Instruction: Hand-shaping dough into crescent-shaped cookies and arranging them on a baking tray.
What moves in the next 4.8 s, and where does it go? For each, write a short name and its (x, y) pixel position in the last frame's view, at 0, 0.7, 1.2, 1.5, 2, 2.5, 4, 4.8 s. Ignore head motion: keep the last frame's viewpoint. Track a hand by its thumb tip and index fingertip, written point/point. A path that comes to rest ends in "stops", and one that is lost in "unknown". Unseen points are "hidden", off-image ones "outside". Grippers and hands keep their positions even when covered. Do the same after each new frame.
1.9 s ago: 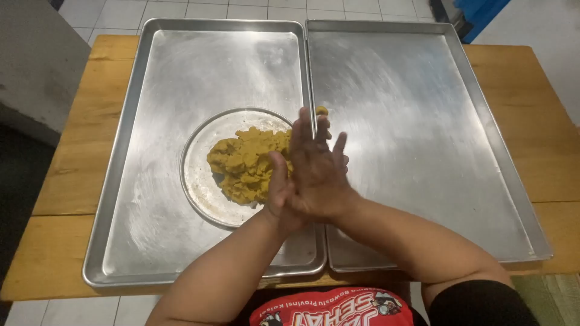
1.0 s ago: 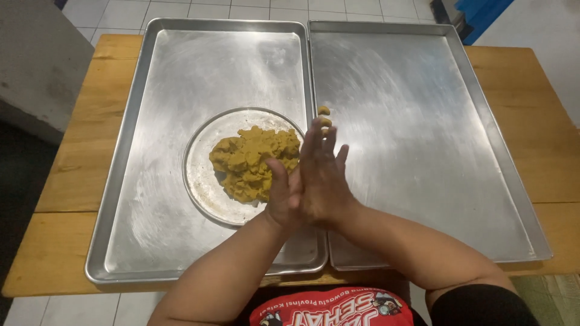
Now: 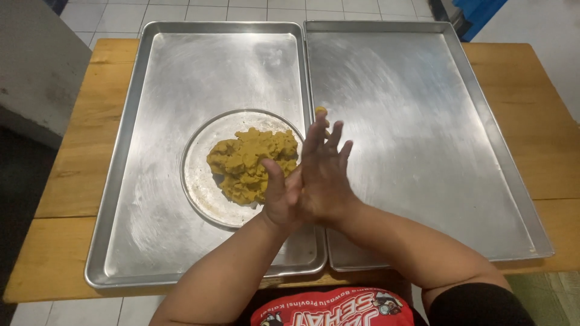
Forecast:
yellow crescent dough piece: hidden hidden hidden hidden (306, 183) (319, 176) (326, 140) (327, 141)
left hand: (253, 161)/(328, 127) (254, 154)/(341, 145) (253, 181)/(297, 130) (254, 149)/(332, 136) (249, 151)/(319, 143) (304, 150)/(321, 135) (314, 155)/(320, 146) (318, 152)/(315, 147)
right hand: (291, 202)/(314, 127) (291, 190)/(312, 116) (271, 217)/(281, 144) (285, 193)/(303, 124) (318, 178)/(315, 132) (321, 183)/(320, 171) (325, 143)/(326, 137) (334, 146)/(331, 142)

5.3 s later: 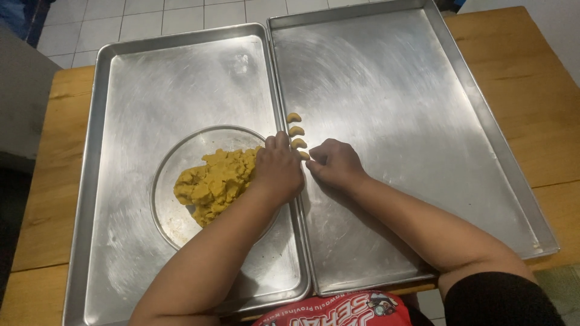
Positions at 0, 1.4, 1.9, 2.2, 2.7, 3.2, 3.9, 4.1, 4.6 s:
left hand: (294, 167)/(291, 162) (297, 157)/(293, 145) (300, 152)/(292, 144) (301, 150)/(292, 139) (288, 130)/(289, 123) (270, 131)/(285, 125) (266, 135)/(288, 124) stops
right hand: (312, 161)/(311, 153) (317, 150)/(313, 143) (312, 146)/(304, 142) (315, 142)/(305, 139) (299, 120)/(293, 113) (292, 116)/(288, 112) (298, 134)/(295, 130) (297, 136)/(294, 133) (293, 131)/(290, 126)

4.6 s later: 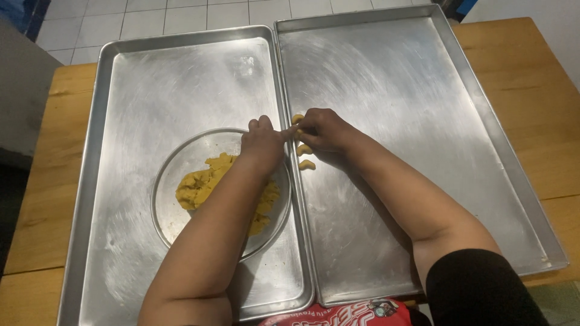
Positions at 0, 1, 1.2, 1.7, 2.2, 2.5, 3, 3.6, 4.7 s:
left hand: (272, 140)/(294, 129) (273, 145)/(295, 131) (274, 145)/(295, 130) (272, 157)/(290, 135) (236, 201)/(250, 179) (228, 191)/(229, 175) (242, 191)/(243, 181) (247, 198)/(241, 172) (186, 184)/(282, 167)
right hand: (298, 136)/(295, 131) (306, 169)/(306, 167) (305, 166)/(304, 166) (324, 164)/(315, 161) (321, 157)/(315, 153) (284, 167)/(277, 159) (276, 177)/(268, 167) (276, 165)/(269, 153) (222, 239)/(216, 155)

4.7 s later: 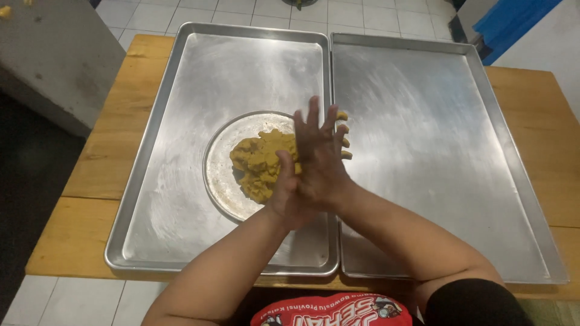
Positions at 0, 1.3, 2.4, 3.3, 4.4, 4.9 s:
left hand: (272, 129)/(348, 134) (287, 156)/(365, 163) (285, 235)/(295, 156) (281, 153)/(317, 149) (291, 142)/(364, 152) (279, 236)/(297, 150)
right hand: (284, 185)/(296, 114) (286, 260)/(290, 180) (300, 210)/(317, 141) (292, 230)/(300, 162) (300, 196)/(323, 124) (290, 219)/(305, 141)

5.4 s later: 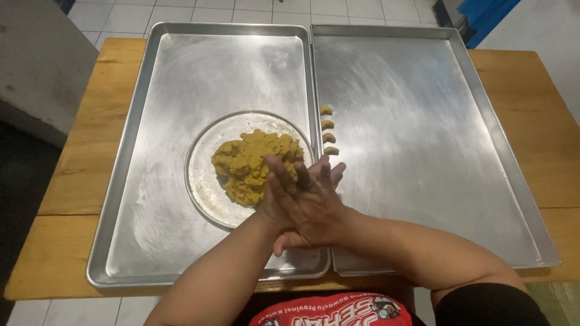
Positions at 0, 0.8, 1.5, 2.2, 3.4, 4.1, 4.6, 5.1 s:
left hand: (257, 149)/(336, 148) (251, 146)/(321, 143) (247, 143)/(315, 163) (248, 144)/(330, 152) (259, 121)/(338, 115) (262, 130)/(336, 127) (252, 134)/(337, 122) (264, 139)/(344, 131)
right hand: (269, 257)/(266, 173) (263, 237)/(264, 154) (293, 174)/(311, 108) (267, 244)/(262, 161) (272, 177)/(291, 108) (293, 185)/(291, 113) (295, 167)/(308, 103) (293, 177)/(318, 101)

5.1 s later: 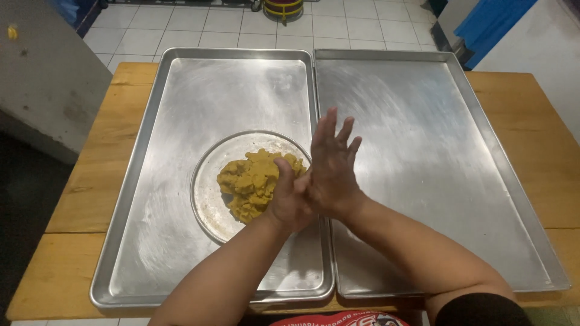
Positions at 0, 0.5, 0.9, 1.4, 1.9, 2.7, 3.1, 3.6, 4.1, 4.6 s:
small yellow dough roll: hidden hidden hidden hidden hidden (305, 188) (306, 188) (306, 187) (325, 184) (338, 174)
left hand: (267, 156)/(345, 148) (256, 155)/(337, 136) (260, 147)/(340, 136) (258, 155)/(341, 139) (260, 142)/(337, 142) (256, 154)/(325, 149) (276, 150)/(330, 146) (259, 155)/(327, 148) (317, 161)/(332, 150) (333, 183)/(335, 162)
right hand: (295, 193)/(320, 120) (282, 223)/(302, 143) (294, 177)/(318, 128) (276, 226)/(298, 150) (274, 217)/(295, 149) (304, 203)/(306, 176) (291, 209)/(302, 148) (315, 185)/(319, 166) (326, 191)/(324, 180) (341, 176)/(340, 166)

